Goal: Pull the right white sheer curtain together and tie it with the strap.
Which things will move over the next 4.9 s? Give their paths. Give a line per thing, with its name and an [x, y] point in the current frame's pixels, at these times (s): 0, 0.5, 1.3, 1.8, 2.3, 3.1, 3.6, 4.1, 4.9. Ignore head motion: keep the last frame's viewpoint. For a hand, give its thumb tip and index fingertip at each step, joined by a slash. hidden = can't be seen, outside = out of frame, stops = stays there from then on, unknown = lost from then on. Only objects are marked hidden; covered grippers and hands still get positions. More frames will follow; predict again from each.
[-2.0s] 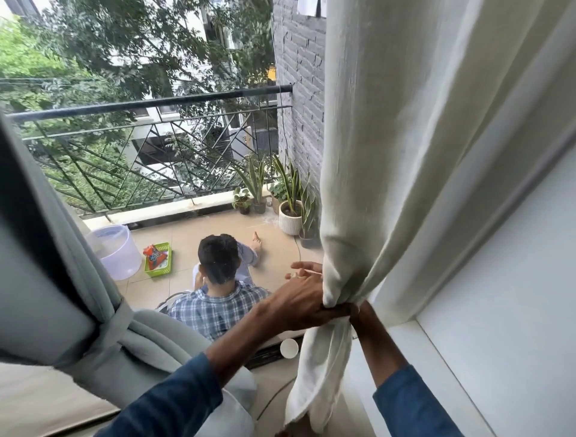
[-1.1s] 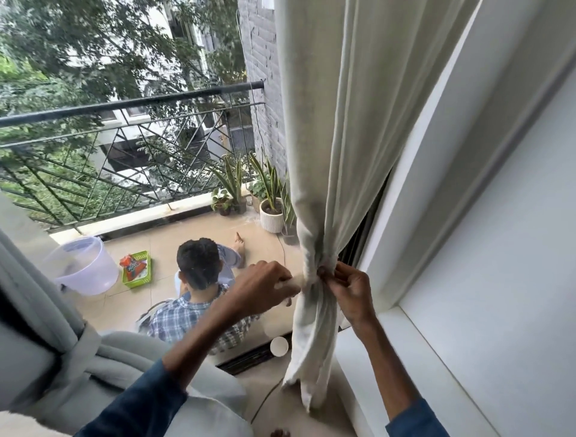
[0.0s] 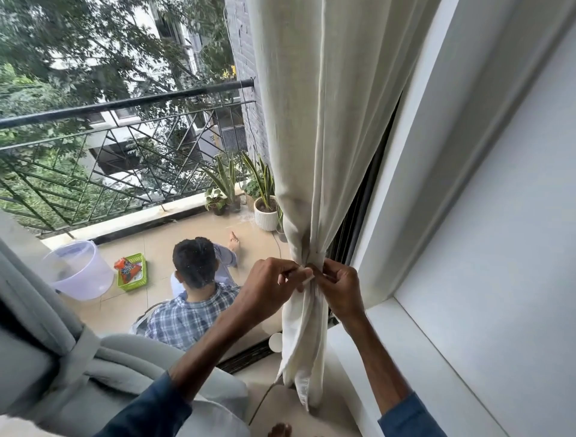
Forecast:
white curtain strap: [308, 275] [313, 278] [314, 266] [311, 267] [307, 268] [316, 264] [317, 270] [323, 264] [323, 251]
left hand: [311, 269]/[304, 285] [313, 284]/[317, 276] [313, 260]/[310, 261] [309, 255]/[308, 259] [316, 249]/[297, 238] [321, 247]/[312, 242] [326, 255]/[317, 256] [326, 248]/[317, 256] [325, 244]/[321, 234]
right hand: [308, 267]/[306, 262] [315, 268]/[323, 260] [308, 275]/[319, 260] [311, 272]/[310, 267] [310, 272]/[310, 268] [328, 263]/[330, 260] [325, 259]/[327, 264] [331, 266]/[332, 257] [334, 267]/[331, 261]

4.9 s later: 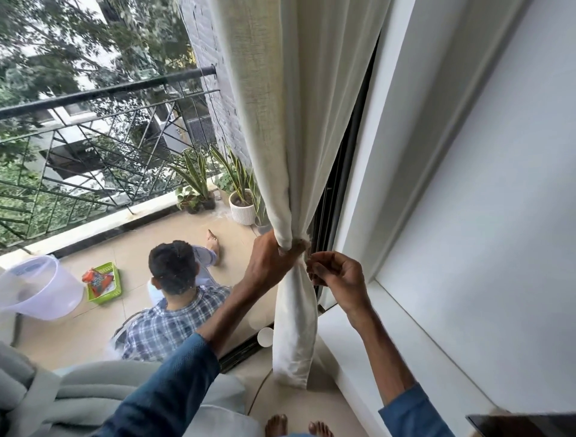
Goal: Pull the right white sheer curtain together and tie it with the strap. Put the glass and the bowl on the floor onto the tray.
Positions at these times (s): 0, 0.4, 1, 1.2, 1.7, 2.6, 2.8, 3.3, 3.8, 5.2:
white sheer curtain: [292, 167] [295, 166] [301, 196] [301, 196] [343, 267] [343, 345] [346, 348] [283, 289] stops
small clear glass: hidden hidden hidden hidden [282, 320] [282, 320] [282, 320] [284, 322] [287, 327] outside
clear glass bowl: hidden hidden hidden hidden [299, 314] [299, 314] [299, 314] [300, 315] [301, 320] outside
left hand: [305, 244]/[300, 233] [289, 273]/[272, 246] [254, 306]/[260, 302] [249, 312]/[256, 307] [258, 335]/[264, 336] [280, 346]/[280, 352] [285, 339]/[287, 346] [286, 323]/[291, 331] [288, 333]/[296, 335] outside
right hand: [316, 266]/[313, 260] [310, 282]/[305, 277] [254, 335]/[256, 321] [249, 322]/[249, 308] [289, 334]/[310, 311] [287, 338]/[296, 332] [290, 335]/[297, 333] [303, 320]/[299, 326] [303, 328]/[298, 331] outside

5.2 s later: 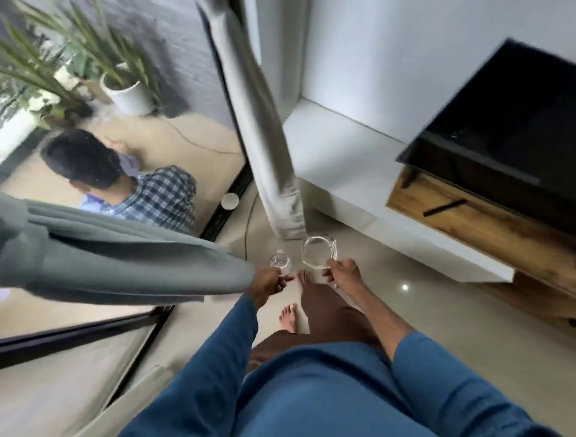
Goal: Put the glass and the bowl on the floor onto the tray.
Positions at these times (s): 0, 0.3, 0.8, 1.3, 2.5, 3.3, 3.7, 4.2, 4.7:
small clear glass: [281, 262] [321, 289] [425, 356] [452, 413] [441, 384] stops
clear glass bowl: [320, 252] [375, 295] [482, 406] [479, 435] [466, 404] stops
left hand: [278, 278]/[285, 276] [312, 300]/[321, 303] [413, 362]/[417, 371] [439, 410]/[439, 422] [440, 388]/[444, 402] [351, 322]/[348, 329] [280, 270]/[280, 277] [254, 237]/[255, 242] [241, 228]/[241, 231]
right hand: [330, 265]/[324, 274] [379, 312]/[370, 315] [465, 415]/[455, 419] outside [456, 412]/[447, 411] [386, 326]/[378, 335] [300, 264]/[297, 271] [266, 232]/[265, 237] [246, 222]/[247, 226]

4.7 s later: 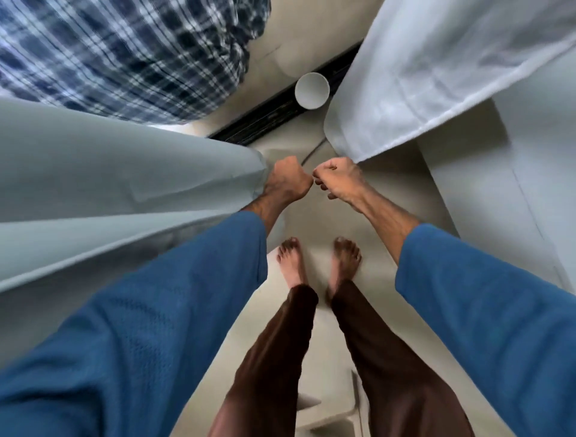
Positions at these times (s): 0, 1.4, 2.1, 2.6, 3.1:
white bowl: [312, 91] [307, 169] hidden hidden outside
left hand: [302, 177]/[298, 180] [270, 200]/[267, 193] outside unknown
right hand: [318, 172]/[315, 179] [313, 187]/[304, 199] unknown

